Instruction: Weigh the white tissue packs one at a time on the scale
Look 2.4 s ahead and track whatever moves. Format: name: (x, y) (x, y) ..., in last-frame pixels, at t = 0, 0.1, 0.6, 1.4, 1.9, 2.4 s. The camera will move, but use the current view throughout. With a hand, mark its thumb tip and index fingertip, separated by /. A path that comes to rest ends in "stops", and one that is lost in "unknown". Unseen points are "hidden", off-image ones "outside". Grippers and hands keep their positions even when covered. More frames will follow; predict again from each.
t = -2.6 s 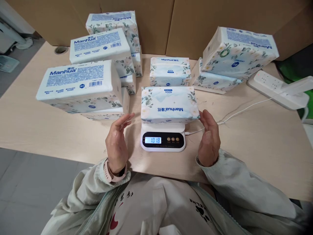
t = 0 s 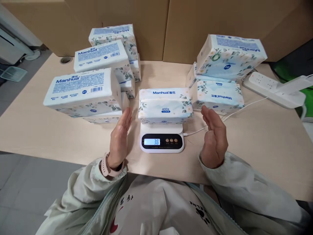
right hand: (204, 134)/(211, 111) (205, 135)/(211, 113) (201, 136)/(204, 114) (201, 137)/(205, 116) (200, 138)/(205, 116) (198, 138)/(206, 116)

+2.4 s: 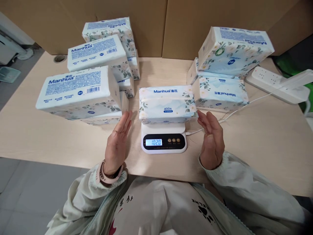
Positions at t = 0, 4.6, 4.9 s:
right hand: (202, 138)/(210, 115) (213, 124)/(209, 103) (211, 124)/(209, 103)

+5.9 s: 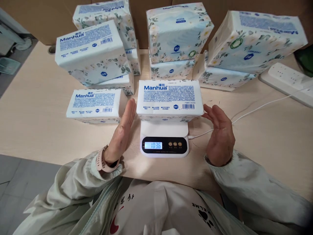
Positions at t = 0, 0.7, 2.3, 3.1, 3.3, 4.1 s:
white Manhua tissue pack: (95, 106) (95, 106) (145, 101) (165, 102) stops
left hand: (121, 128)/(135, 99) (124, 123)/(138, 95) (86, 132)/(125, 100) (107, 120)/(127, 102) (106, 118)/(125, 102) (105, 118)/(124, 103)
right hand: (218, 129)/(213, 107) (200, 123)/(200, 98) (196, 120)/(180, 100) (208, 133)/(203, 113) stops

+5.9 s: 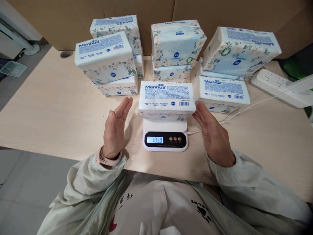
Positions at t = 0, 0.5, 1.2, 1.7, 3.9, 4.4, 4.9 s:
white Manhua tissue pack: (167, 99) (241, 64) (244, 72) stops
white Manhua tissue pack: (105, 57) (105, 57) (105, 57) (109, 55) (105, 103) stops
left hand: (109, 107)/(131, 98) (187, 101)/(208, 75) (63, 67)/(57, 49) (85, 81)/(98, 67) (122, 101)/(132, 92) (122, 101)/(131, 92) (123, 103)/(135, 93)
right hand: (205, 123)/(202, 103) (243, 115)/(271, 86) (203, 104)/(189, 87) (140, 54)/(134, 42) unknown

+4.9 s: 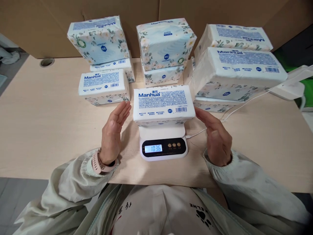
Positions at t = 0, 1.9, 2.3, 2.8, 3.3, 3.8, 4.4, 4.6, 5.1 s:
white Manhua tissue pack: (104, 86) (144, 96) (166, 110) stops
left hand: (112, 118)/(126, 104) (94, 147)/(118, 110) (135, 146)/(134, 110) (122, 144)/(129, 110) (111, 147)/(130, 110) (113, 147)/(132, 110) (114, 145)/(132, 110) stops
right hand: (209, 134)/(201, 110) (201, 125)/(177, 86) (205, 130)/(198, 104) (218, 128)/(206, 109) (224, 128)/(206, 109) (230, 127)/(208, 109) (230, 128)/(208, 110) (231, 128)/(208, 109) (232, 128)/(209, 111)

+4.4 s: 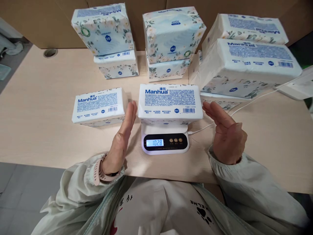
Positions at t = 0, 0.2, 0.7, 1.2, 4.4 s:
white Manhua tissue pack: (170, 103) (170, 103) (170, 103) (156, 83) outside
white Manhua tissue pack: (103, 29) (103, 29) (103, 29) (103, 29) (89, 77)
white Manhua tissue pack: (117, 65) (117, 65) (117, 65) hidden (117, 119)
left hand: (117, 135)/(136, 102) (114, 135)/(135, 102) (115, 134)/(135, 101) (66, 168)/(93, 87) (81, 103)/(96, 85)
right hand: (235, 123)/(214, 104) (237, 123)/(214, 104) (238, 124)/(215, 106) (190, 144)/(184, 102) (111, 91)/(119, 87)

